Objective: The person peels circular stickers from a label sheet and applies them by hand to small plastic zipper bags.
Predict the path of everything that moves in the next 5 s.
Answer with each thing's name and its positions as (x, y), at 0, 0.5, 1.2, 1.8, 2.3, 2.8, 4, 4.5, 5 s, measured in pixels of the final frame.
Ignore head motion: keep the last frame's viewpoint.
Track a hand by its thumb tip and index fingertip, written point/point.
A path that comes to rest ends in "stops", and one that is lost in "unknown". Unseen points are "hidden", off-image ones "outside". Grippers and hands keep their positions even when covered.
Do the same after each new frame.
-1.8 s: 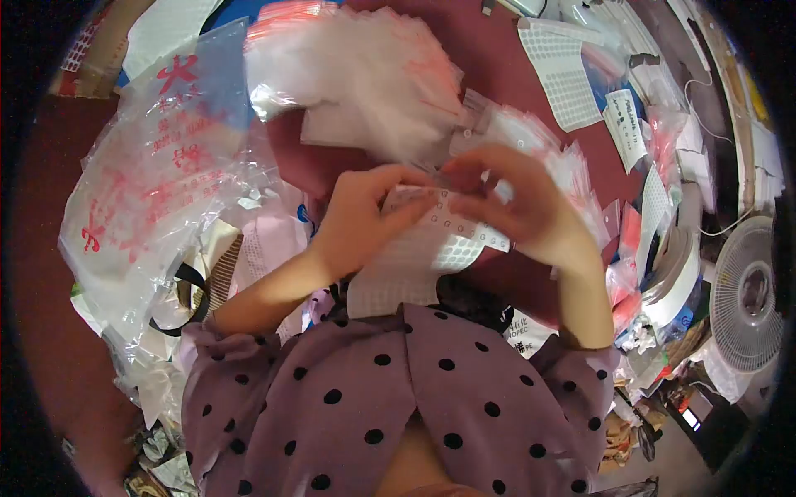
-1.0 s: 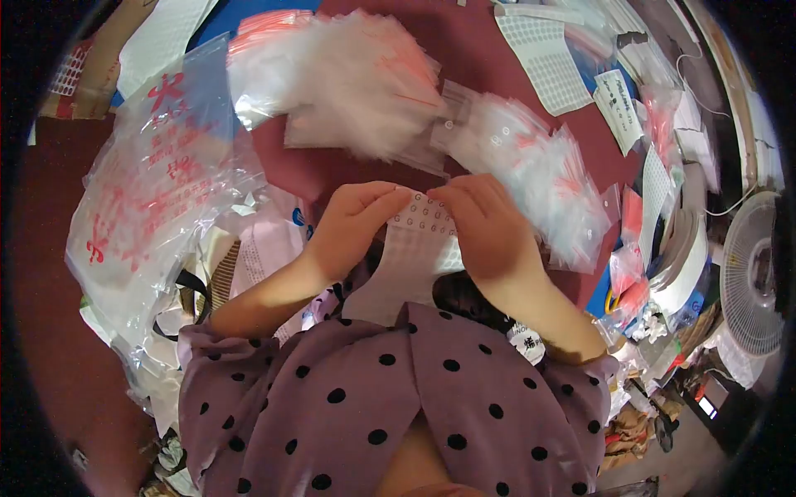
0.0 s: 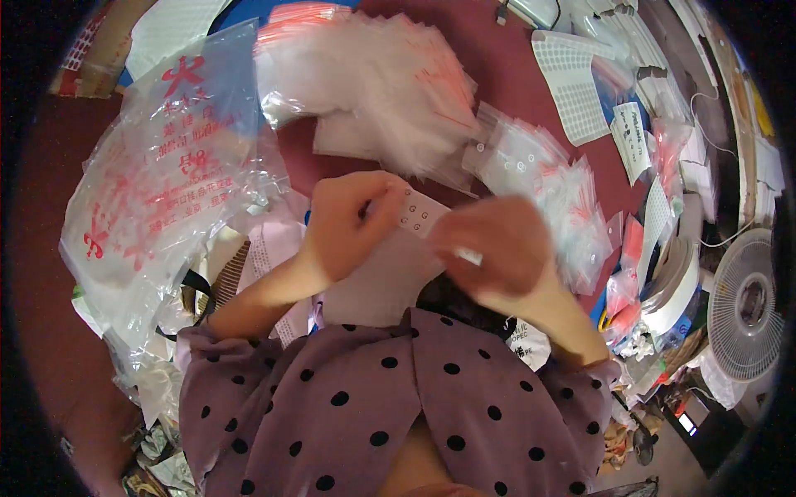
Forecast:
white sticker label sheet: (389, 265) (410, 257) (410, 257) (409, 266) (416, 256) (422, 254) (489, 274) (505, 286) (506, 286)
left hand: (399, 193)/(403, 188) (409, 207)/(429, 184) (412, 209)/(434, 189) (428, 204)/(432, 202) (419, 193)/(419, 185) (426, 206)/(441, 189) (521, 252)/(530, 227) (538, 250)/(535, 245) (547, 259)/(551, 249)
right hand: (465, 231)/(455, 213) (448, 128)/(450, 100) (462, 124)/(474, 104) (444, 209)/(450, 192) (469, 155)/(473, 139) (482, 133)/(501, 112) (565, 290)/(554, 260) (574, 270)/(576, 265) (577, 273)/(579, 266)

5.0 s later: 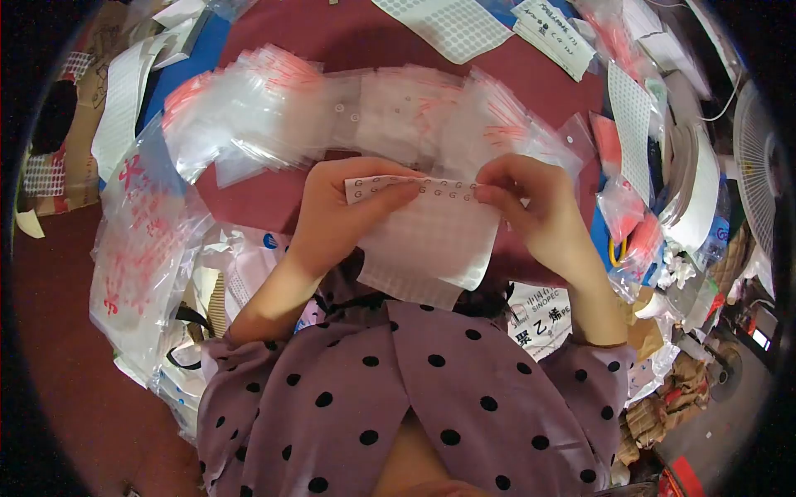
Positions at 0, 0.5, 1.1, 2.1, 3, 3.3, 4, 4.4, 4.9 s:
white sticker label sheet: (423, 242) (415, 240) (412, 237) (350, 230) (350, 230) (350, 230) (327, 232) (300, 234) (262, 231)
left hand: (411, 193)/(417, 180) (400, 185)/(409, 171) (394, 185)/(403, 171) (319, 179)/(327, 144) (322, 183)/(326, 152) (315, 181)/(319, 151) (290, 173)/(305, 186) (282, 168)/(301, 182) (267, 169)/(280, 181)
right hand: (483, 196)/(482, 187) (466, 189)/(459, 170) (459, 184)/(449, 168) (344, 94)/(341, 61) (316, 117)/(309, 93) (317, 112)/(318, 97) (322, 171)/(310, 160) (329, 206)/(292, 175) (312, 204)/(292, 196)

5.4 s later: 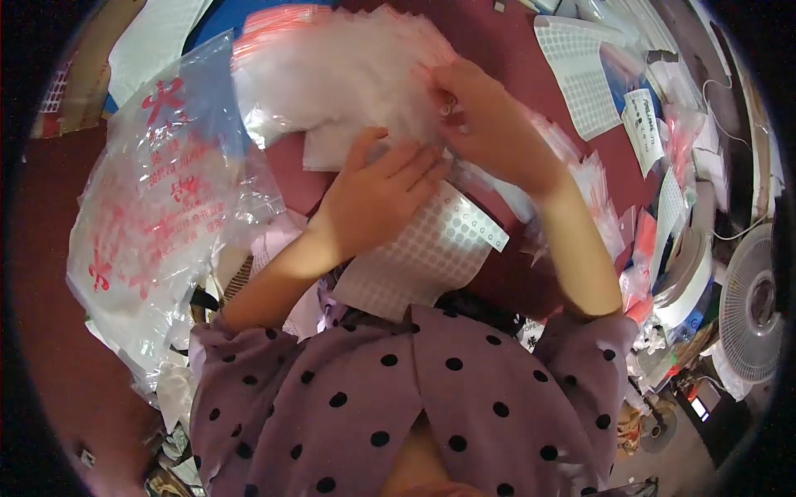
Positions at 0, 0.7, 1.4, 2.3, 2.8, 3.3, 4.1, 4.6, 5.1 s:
white sticker label sheet: (420, 252) (420, 252) (420, 252) (420, 252) (420, 252) (420, 252) (420, 252) (420, 252) (431, 269)
left hand: (415, 191)/(443, 163) (425, 199)/(446, 170) (447, 206)/(467, 183) (448, 210)/(468, 186) (452, 209)/(467, 185) (449, 208)/(464, 186) (450, 207)/(468, 185) (440, 216)/(450, 194) (439, 217)/(440, 231)
right hand: (443, 124)/(441, 87) (455, 118)/(460, 93) (481, 135)/(487, 110) (480, 141)/(485, 125) (492, 149)/(487, 127) (481, 152)/(475, 133) (467, 139)/(480, 99) (462, 138)/(473, 120) (459, 221)/(463, 205)

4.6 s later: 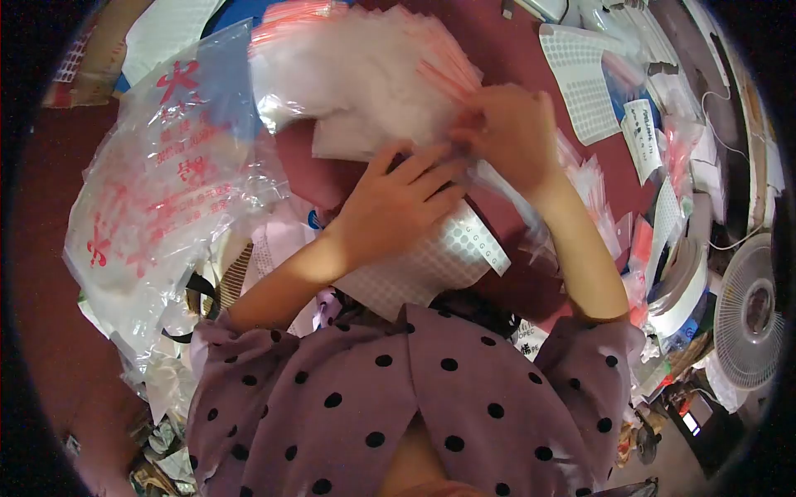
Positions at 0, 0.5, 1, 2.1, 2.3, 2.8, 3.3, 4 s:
white sticker label sheet: (423, 258) (432, 256) (428, 252) (456, 276) (460, 279) (495, 278) (505, 285) (476, 263)
left hand: (442, 208)/(453, 187) (443, 205)/(442, 221) (429, 198)/(441, 174) (469, 235)/(475, 218) (484, 235)/(483, 221) (526, 245)/(532, 220) (547, 252)/(552, 240) (510, 211)/(514, 201)
right hand: (466, 135)/(478, 119) (462, 210)/(467, 194) (466, 119)/(472, 107) (488, 258)/(477, 223) (507, 255)/(509, 228) (566, 266)/(570, 259) (567, 272)/(582, 254) (543, 244)/(552, 221)

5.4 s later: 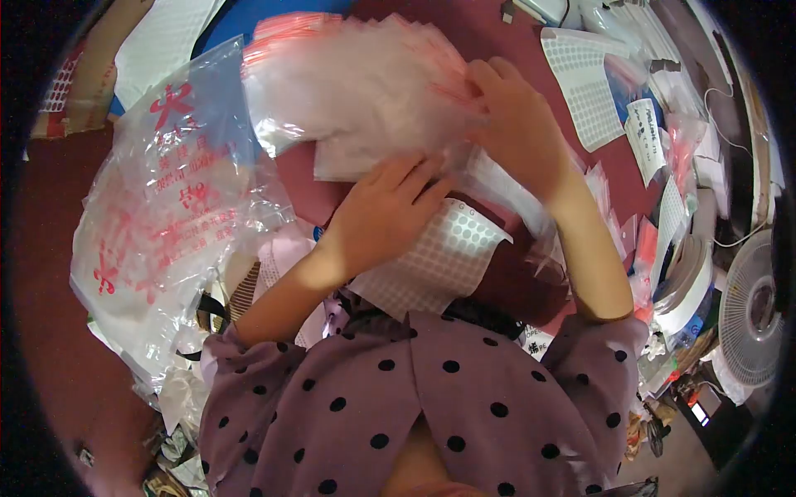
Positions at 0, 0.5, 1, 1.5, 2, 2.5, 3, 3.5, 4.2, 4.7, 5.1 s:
white sticker label sheet: (432, 258) (432, 258) (432, 258) (432, 258) (453, 267) (450, 267) (443, 257) (443, 257) (443, 257) (441, 259) (427, 261)
left hand: (430, 210)/(452, 177) (433, 219)/(458, 190) (457, 230)/(478, 204) (467, 226)/(482, 207) (478, 213)/(474, 233) (469, 200)/(476, 217) (446, 211)/(457, 193) (444, 213)/(467, 181) (441, 204)/(454, 176) (449, 210)/(449, 210) (443, 214)/(445, 202)
right hand: (469, 122)/(468, 90) (481, 147)/(502, 108) (495, 142)/(508, 118) (515, 160)/(523, 139) (511, 241)/(510, 218) (505, 244)/(503, 218) (515, 167)/(514, 137) (472, 117)/(477, 88) (478, 134)/(493, 111) (466, 209)/(468, 195) (476, 211)/(466, 210)

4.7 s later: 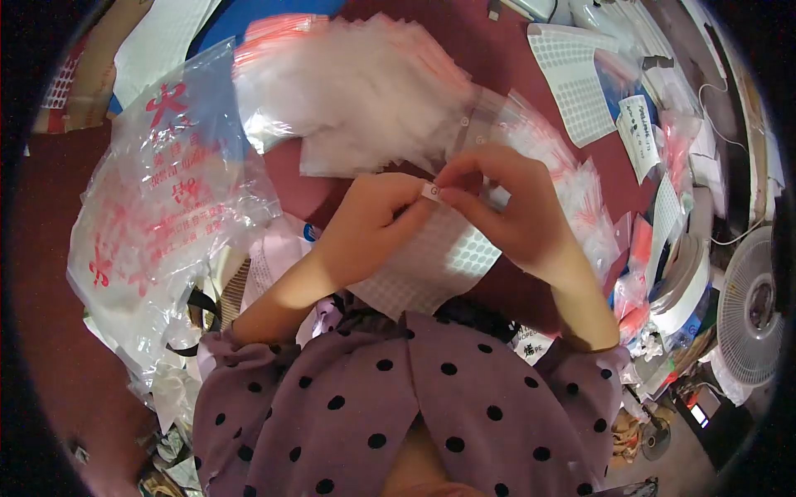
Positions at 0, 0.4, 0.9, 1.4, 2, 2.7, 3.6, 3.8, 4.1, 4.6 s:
white sticker label sheet: (425, 255) (411, 256) (414, 245) (414, 245) (425, 264) (518, 237) (585, 253) (561, 261) (471, 297) (173, 10)
left hand: (428, 202)/(430, 202) (424, 206)/(425, 195) (416, 191)/(438, 164) (417, 197)/(445, 169) (425, 209)/(430, 195) (404, 210)/(436, 180) (509, 202)/(516, 175) (480, 249)/(500, 215) (229, 275)/(250, 269) (120, 65)/(120, 75)
right hand: (445, 201)/(447, 187) (456, 203)/(444, 201) (463, 126)/(482, 94) (450, 125)/(469, 107) (507, 171)/(502, 151) (608, 291)/(605, 276) (649, 293)/(654, 268) (637, 300)/(633, 278) (658, 304)/(643, 316) outside/(623, 483)

